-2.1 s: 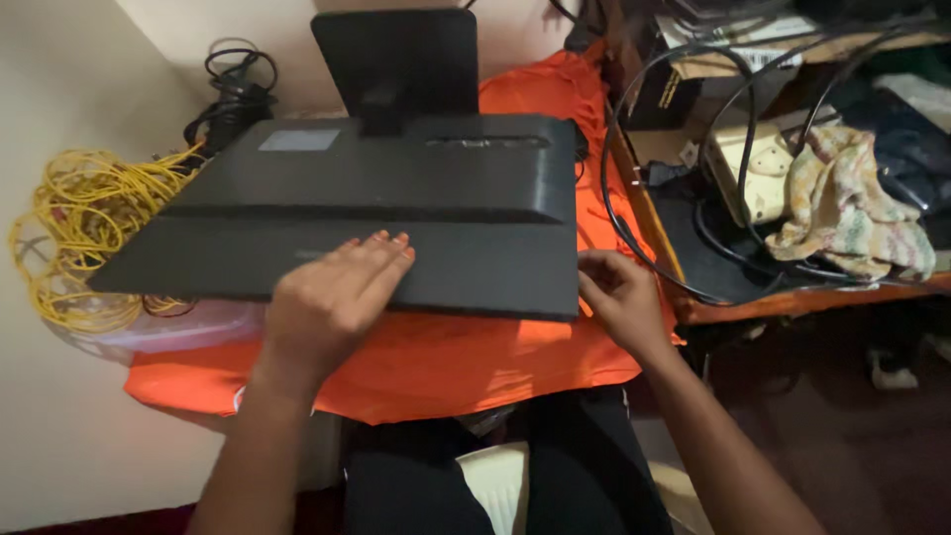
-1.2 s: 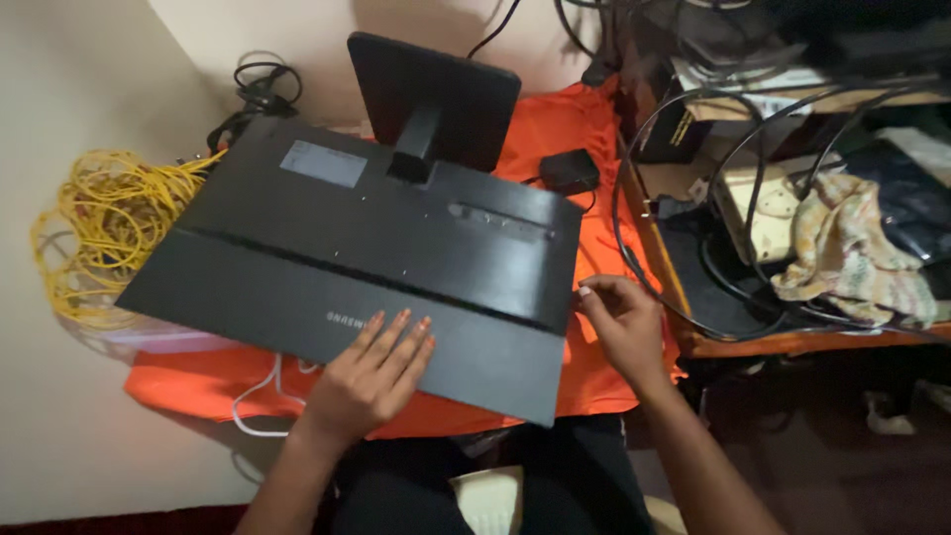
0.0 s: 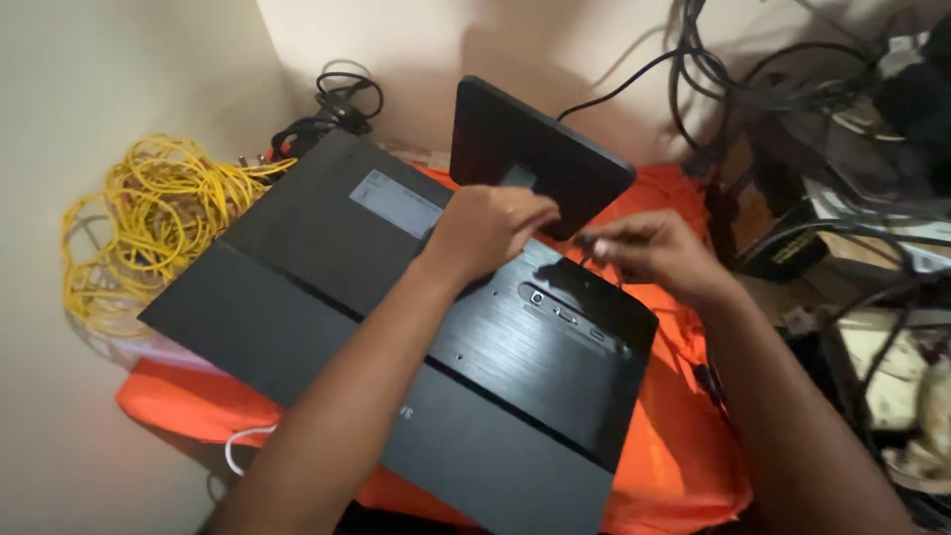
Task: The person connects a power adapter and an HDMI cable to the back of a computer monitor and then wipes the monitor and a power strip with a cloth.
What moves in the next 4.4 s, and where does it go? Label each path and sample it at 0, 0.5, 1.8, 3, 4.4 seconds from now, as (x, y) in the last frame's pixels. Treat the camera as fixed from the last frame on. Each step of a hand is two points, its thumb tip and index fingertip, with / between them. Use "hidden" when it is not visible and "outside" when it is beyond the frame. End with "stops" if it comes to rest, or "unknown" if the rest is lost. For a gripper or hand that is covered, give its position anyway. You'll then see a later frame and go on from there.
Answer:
black power adapter with thin cable: (588, 245) (649, 231) (578, 260) (641, 241) (633, 243)
left hand: (551, 216)/(555, 207) (540, 277)/(545, 253) (497, 166)/(485, 149) (533, 225)/(483, 199) (533, 227)/(481, 203)
right hand: (602, 250)/(587, 239) (565, 282)/(555, 273) (594, 259)/(586, 249) (577, 280)/(571, 271) (562, 293)/(558, 284)

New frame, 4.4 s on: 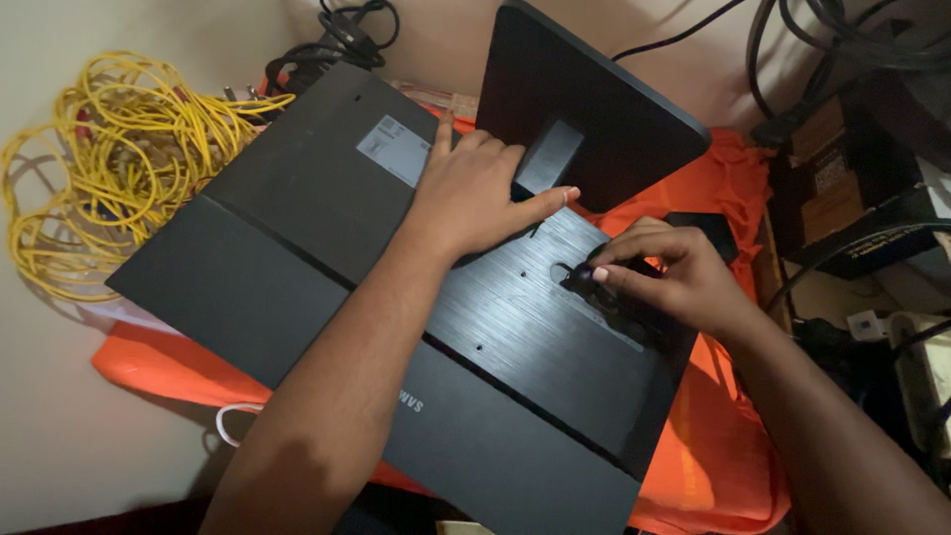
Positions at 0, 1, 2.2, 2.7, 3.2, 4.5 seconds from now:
black power adapter with thin cable: (704, 233) (705, 233) (703, 233) (708, 228) (716, 226) (607, 252)
left hand: (575, 200)/(512, 164) (573, 214)/(515, 157) (570, 216)/(522, 157) (574, 218)/(518, 161) (573, 216)/(521, 159) (592, 280)/(595, 211)
right hand: (601, 279)/(595, 268) (598, 275)/(585, 261) (596, 282)/(589, 271) (610, 279)/(598, 262) (623, 267)/(614, 254) (634, 246)/(637, 223)

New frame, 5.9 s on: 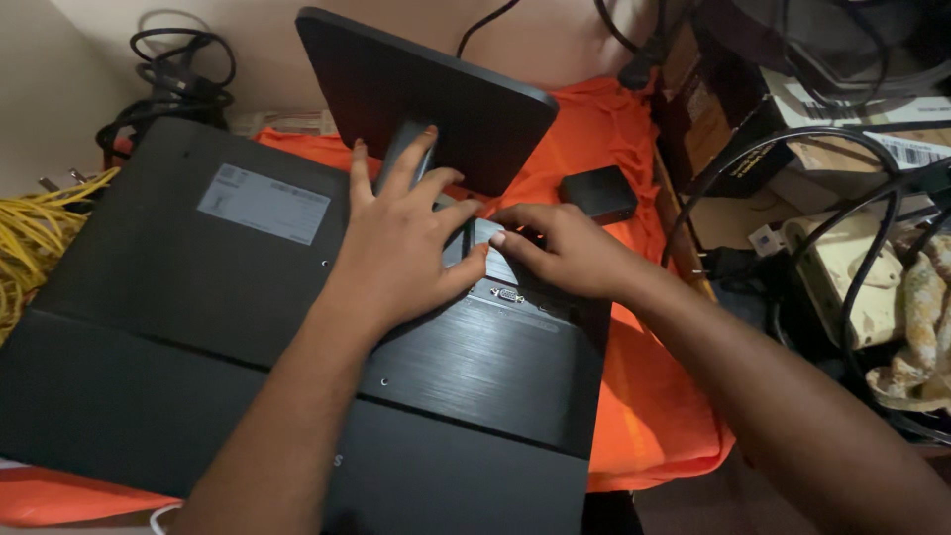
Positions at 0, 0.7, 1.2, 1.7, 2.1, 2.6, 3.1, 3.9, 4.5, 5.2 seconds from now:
black Samsung monitor with stand: (327, 330) (325, 332) (323, 333) (321, 334) (319, 339) (319, 344) (321, 344) (353, 330) stops
black power adapter with thin cable: (599, 193) (596, 188) (600, 188) (595, 194) (595, 193) (479, 247) (603, 188) (475, 248) stops
left hand: (482, 249)/(473, 205) (487, 275)/(469, 214) (490, 301)/(475, 220) (482, 302)/(477, 190) (480, 291)/(465, 187) (426, 211)/(379, 153) (381, 151)/(364, 144) (343, 167)/(359, 166) stops
right hand: (498, 239)/(492, 223) (503, 226)/(515, 243) (503, 226)/(493, 205) (495, 246)/(479, 203) (498, 242)/(497, 218) (502, 220)/(507, 197) (503, 226)/(507, 204) (404, 180)/(364, 159) (429, 184)/(365, 153) (420, 182)/(363, 155)

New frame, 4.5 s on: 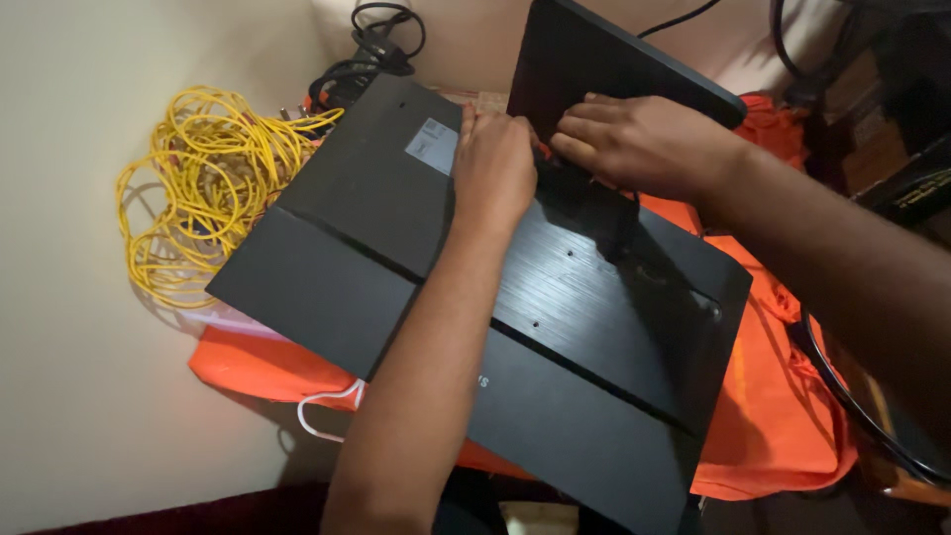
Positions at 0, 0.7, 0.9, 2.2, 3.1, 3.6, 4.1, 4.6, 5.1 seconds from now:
left hand: (523, 141)/(534, 144) (522, 141)/(530, 141) (531, 140)/(534, 144) (523, 143)/(532, 143) (590, 156)/(550, 165) (605, 211)/(559, 161) (597, 204)/(554, 167) (574, 212)/(561, 162) (608, 190)/(549, 169)
right hand: (599, 173)/(555, 134) (593, 169)/(553, 135) (593, 171)/(557, 136) (590, 170)/(548, 131) (700, 182)/(705, 151) (700, 182)/(701, 160) (705, 170)/(708, 158) (702, 175)/(703, 160) (699, 177)/(701, 158)

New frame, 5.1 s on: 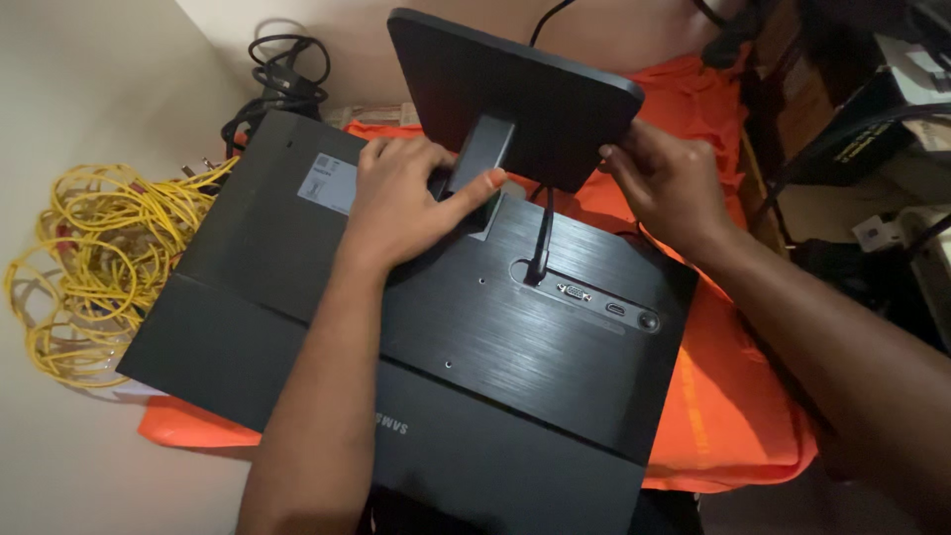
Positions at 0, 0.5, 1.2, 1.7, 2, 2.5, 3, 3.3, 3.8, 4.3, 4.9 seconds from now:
black Samsung monitor with stand: (407, 315) (405, 315) (400, 313) (397, 315) (397, 313) (399, 309) (394, 304) (390, 302) (398, 300) (409, 284) (391, 303)
black power adapter with thin cable: (544, 244) (544, 244) (544, 244) (707, 170) (708, 160) (680, 173) stops
left hand: (500, 191)/(449, 176) (482, 224)/(453, 168) (498, 231)/(461, 170) (499, 236)/(462, 167) (499, 236)/(461, 167) (498, 234)/(463, 167) (497, 224)/(447, 173) (498, 220)/(449, 162) (506, 222)/(450, 167) (489, 207)/(455, 145) (496, 210)/(441, 105)
right hand: (606, 152)/(606, 131) (606, 152)/(606, 131) (601, 162)/(598, 143) (626, 225)/(625, 205) (633, 210)/(631, 205) (600, 170)/(604, 129) (599, 142)/(615, 62) (593, 104)/(603, 31) (529, 151)/(549, 38) (477, 194)/(460, 127) (477, 420)/(456, 374)

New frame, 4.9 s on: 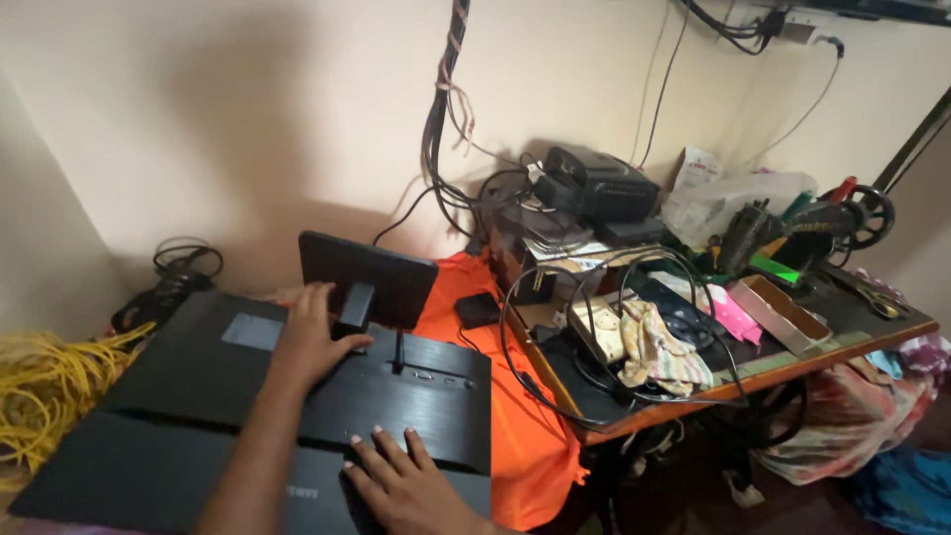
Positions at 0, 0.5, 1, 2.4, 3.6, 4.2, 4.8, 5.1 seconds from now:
black Samsung monitor with stand: (297, 416) (307, 401) (305, 393) (342, 289) (348, 235) (316, 228) (322, 229) (314, 232)
left hand: (370, 341)/(330, 284) (340, 444)/(316, 384) (204, 474)/(227, 427) (292, 302)/(286, 278) (293, 351)/(276, 333) (273, 321)/(258, 336) (246, 295)/(224, 294) (249, 295)/(227, 293)
right hand: (374, 504)/(353, 465) (395, 531)/(368, 482) (423, 479)/(392, 446) (461, 268)/(469, 249) (384, 225)/(399, 178) (356, 207)/(355, 153) (419, 224)/(463, 177) (443, 244)/(490, 205)

